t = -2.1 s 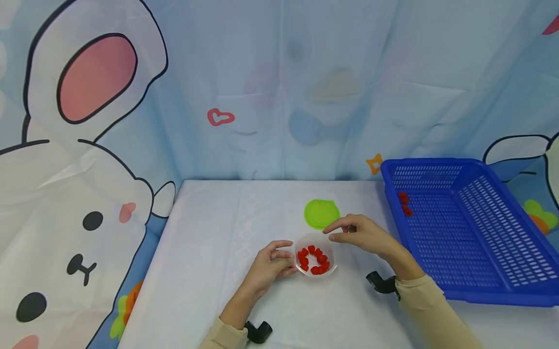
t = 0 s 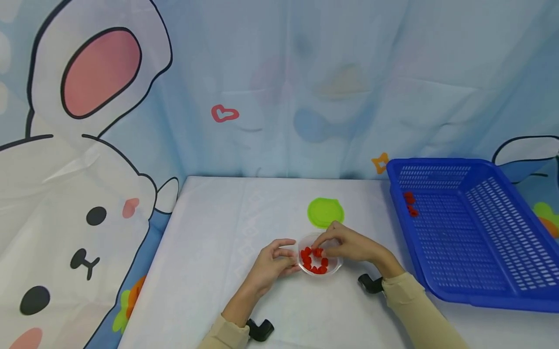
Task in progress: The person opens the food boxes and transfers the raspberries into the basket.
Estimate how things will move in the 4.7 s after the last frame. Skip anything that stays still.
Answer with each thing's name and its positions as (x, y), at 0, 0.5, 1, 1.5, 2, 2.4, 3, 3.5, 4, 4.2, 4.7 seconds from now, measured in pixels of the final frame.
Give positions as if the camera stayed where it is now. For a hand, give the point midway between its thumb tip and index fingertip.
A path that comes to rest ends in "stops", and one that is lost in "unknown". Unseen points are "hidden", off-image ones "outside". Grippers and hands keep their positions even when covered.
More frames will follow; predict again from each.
red raspberry: (318, 252) (324, 239) (347, 225) (414, 188) (412, 186) (406, 192) stops
right hand: (333, 247) (340, 237) (363, 224) (425, 188) (424, 184) (418, 191) (418, 182) (405, 182) (366, 212) (352, 221) (332, 239)

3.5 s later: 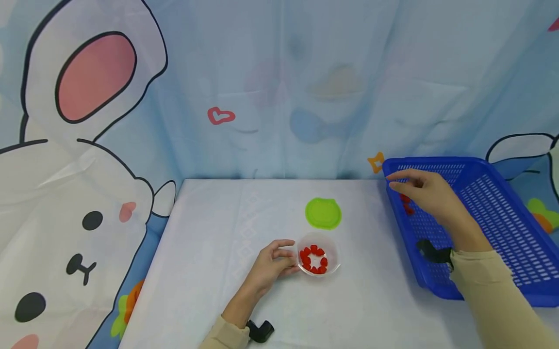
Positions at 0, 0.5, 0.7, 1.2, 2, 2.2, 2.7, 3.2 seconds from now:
right hand: (400, 181) (362, 211) (349, 221) (330, 239) (320, 250) (320, 251) (321, 252) (324, 248)

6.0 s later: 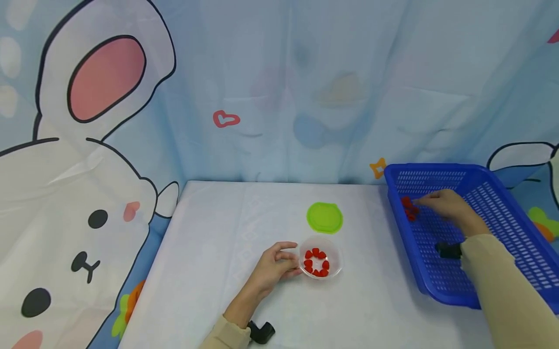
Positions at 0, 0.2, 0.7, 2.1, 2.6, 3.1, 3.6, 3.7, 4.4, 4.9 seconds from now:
red raspberry: (323, 273) (323, 273) (323, 273) (323, 273) (323, 271) (322, 267) (321, 257) (321, 254) (341, 232) (400, 196)
right hand: (427, 202) (415, 197) (363, 220) (337, 266) (337, 268) (336, 266) (337, 254) (337, 251) (358, 230) (414, 194)

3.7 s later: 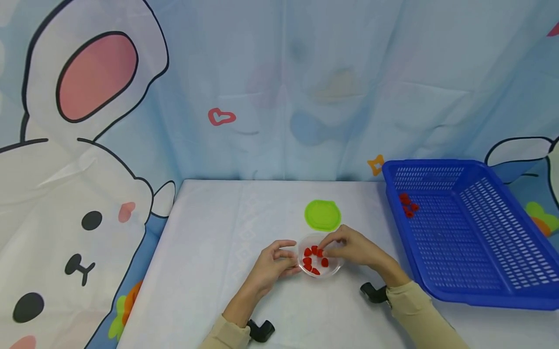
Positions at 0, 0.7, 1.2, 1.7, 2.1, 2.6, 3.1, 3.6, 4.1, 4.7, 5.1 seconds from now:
red raspberry: (320, 253) (340, 230) (399, 193) (414, 189) (411, 202) stops
right hand: (336, 249) (357, 228) (413, 191) (426, 187) (424, 199) (419, 192) (391, 196) (348, 223) (333, 246) (331, 264) (328, 266)

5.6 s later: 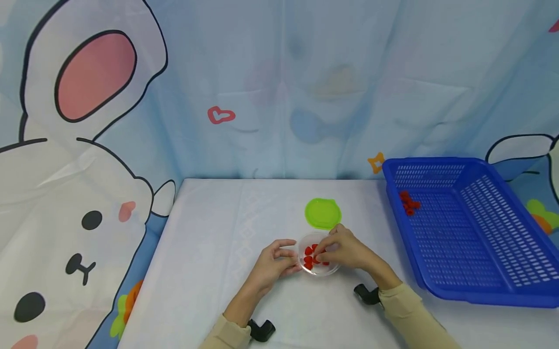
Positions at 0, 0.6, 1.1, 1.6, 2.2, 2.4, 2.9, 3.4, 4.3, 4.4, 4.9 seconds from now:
red raspberry: (316, 259) (327, 243) (357, 221) (415, 185) (415, 197) stops
right hand: (331, 255) (343, 239) (373, 218) (430, 182) (430, 192) (428, 193) (422, 180) (382, 202) (334, 244) (334, 247) (340, 259)

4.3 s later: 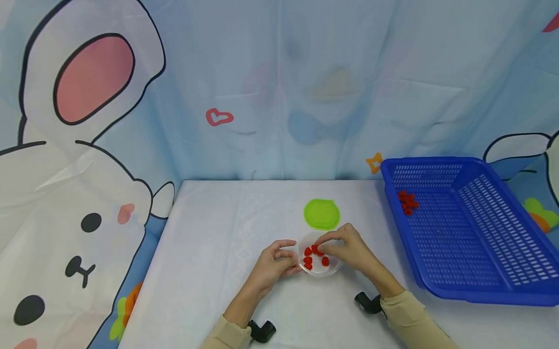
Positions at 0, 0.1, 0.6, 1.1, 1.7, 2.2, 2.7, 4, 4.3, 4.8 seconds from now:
red raspberry: (325, 261) (325, 261) (325, 261) (326, 261) (330, 262) (327, 261) (320, 249) (412, 189) (417, 200) (416, 205)
right hand: (332, 244) (332, 247) (338, 259) (339, 256) (343, 259) (339, 256) (336, 244) (425, 186) (431, 194) (430, 203)

